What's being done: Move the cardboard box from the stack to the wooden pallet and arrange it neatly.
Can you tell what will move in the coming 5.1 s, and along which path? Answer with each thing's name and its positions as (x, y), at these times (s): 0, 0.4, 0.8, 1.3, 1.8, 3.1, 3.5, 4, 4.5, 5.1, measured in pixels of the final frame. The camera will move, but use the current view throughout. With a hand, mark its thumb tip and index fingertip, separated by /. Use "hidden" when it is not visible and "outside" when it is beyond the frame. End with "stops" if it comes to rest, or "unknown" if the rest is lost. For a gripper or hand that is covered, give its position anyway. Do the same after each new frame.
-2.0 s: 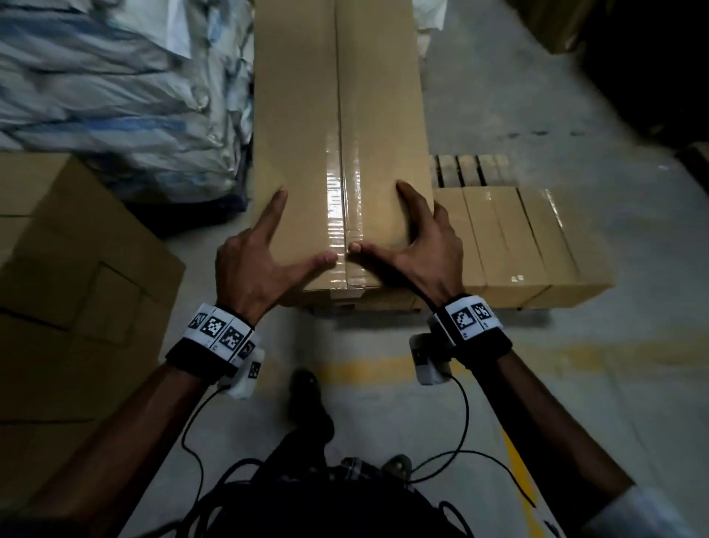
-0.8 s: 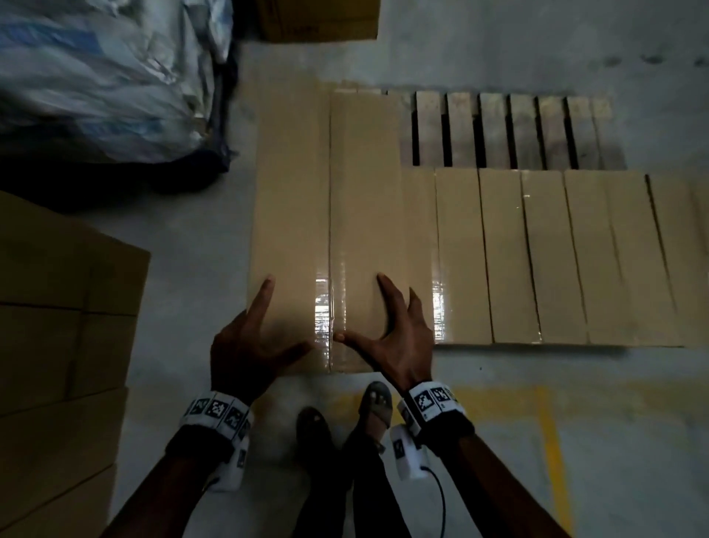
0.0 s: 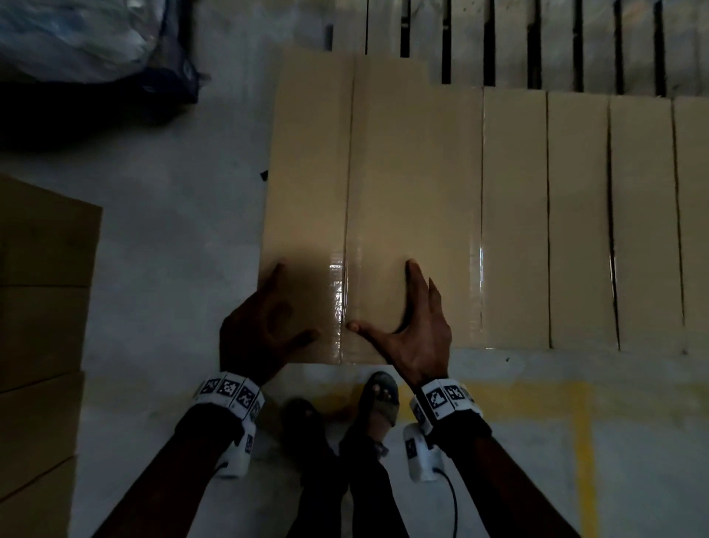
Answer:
left hand: (317, 327)/(281, 266) (323, 326)/(283, 267) (327, 314)/(292, 265) (329, 346)/(299, 268) (327, 359)/(312, 286) (401, 346)/(408, 301) (406, 370)/(412, 318) outside/(558, 507) unknown
right hand: (352, 321)/(415, 260) (353, 317)/(413, 264) (352, 320)/(405, 275) (343, 339)/(397, 287) (396, 373)/(440, 313) (403, 348)/(419, 296) (410, 364)/(425, 300) outside/(541, 417) unknown

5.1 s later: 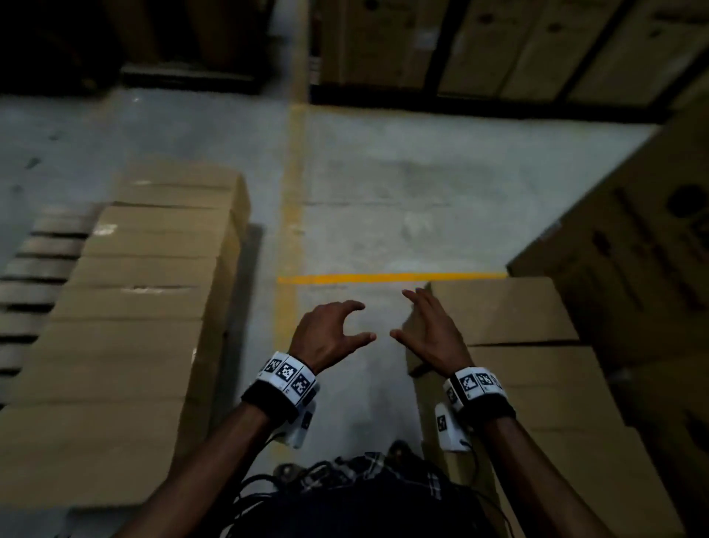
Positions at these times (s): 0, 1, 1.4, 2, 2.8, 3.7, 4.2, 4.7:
long taped cardboard box: hidden outside outside outside outside outside outside (466, 182)
left hand: (378, 334)/(363, 304) outside outside outside outside outside outside/(673, 479) (435, 267)/(405, 198)
right hand: (390, 329)/(404, 291) outside outside unknown

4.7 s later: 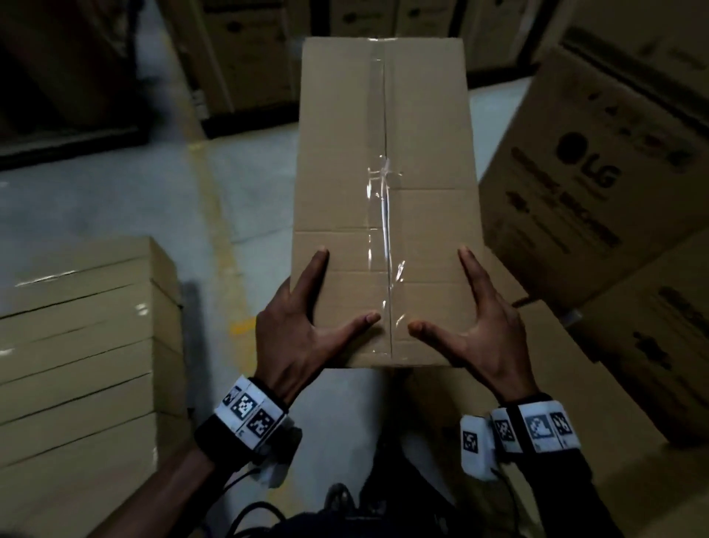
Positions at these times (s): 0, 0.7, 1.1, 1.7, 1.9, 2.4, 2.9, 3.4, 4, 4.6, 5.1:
long taped cardboard box: (387, 202) (224, 77) (152, 31) outside outside outside outside outside outside outside outside
left hand: (375, 319)/(325, 247) (234, 109)/(188, 90) (168, 51)/(126, 42) outside outside outside outside outside outside outside outside
right hand: (417, 324)/(469, 247) (259, 107)/(272, 70) (191, 52)/(194, 20) outside outside outside outside outside outside outside outside

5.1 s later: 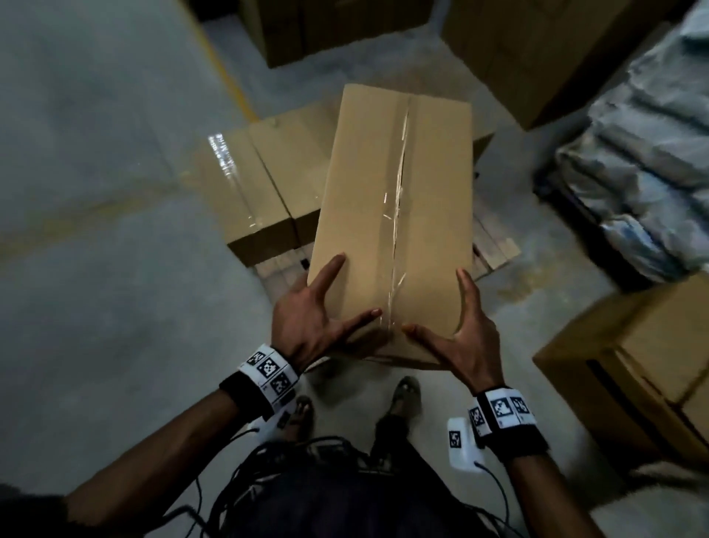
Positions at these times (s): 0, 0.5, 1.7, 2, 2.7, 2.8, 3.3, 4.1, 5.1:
long taped cardboard box: (397, 220) (329, 266) (297, 317) (299, 314) (292, 291) stops
left hand: (375, 308)/(340, 252) (354, 341)/(305, 315) (319, 393)/(288, 355) (317, 389)/(290, 350) (309, 367)/(284, 326) (309, 367)/(284, 326) (309, 368)/(284, 328) (305, 371)/(284, 331) (302, 361)/(268, 339)
right hand: (409, 326)/(463, 268) (382, 339)/(393, 276) (337, 380)/(337, 330) (347, 370)/(337, 327) (340, 348)/(328, 304) (340, 348)/(328, 304) (339, 349)/(329, 304) (340, 351)/(330, 307) (349, 326)/(345, 289)

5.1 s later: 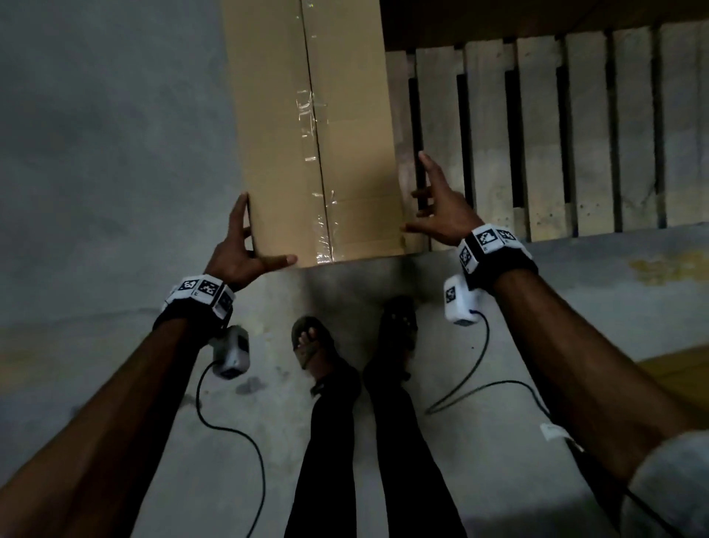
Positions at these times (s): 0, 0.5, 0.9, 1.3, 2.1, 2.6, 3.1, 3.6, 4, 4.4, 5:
long taped cardboard box: (316, 116) (315, 123) (315, 123) (311, 91) (313, 111) stops
right hand: (402, 229)/(423, 152) (394, 224)/(399, 194) (392, 226)/(399, 196) (392, 228)/(407, 191) outside unknown

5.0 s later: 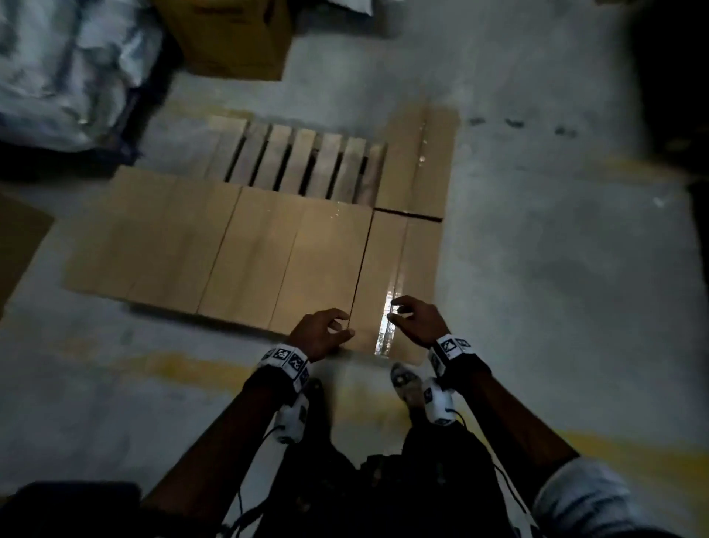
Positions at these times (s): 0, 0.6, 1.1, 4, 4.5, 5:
left hand: (354, 333)/(349, 321) (328, 337)/(333, 353) (327, 319)/(341, 323) (336, 329)/(340, 333) (266, 330)/(274, 341) (254, 316)/(266, 325)
right hand: (386, 317)/(390, 307) (395, 349)/(390, 360) (411, 339)/(399, 349) (416, 339)/(429, 335) (359, 322)/(363, 317) (294, 333)/(291, 333)

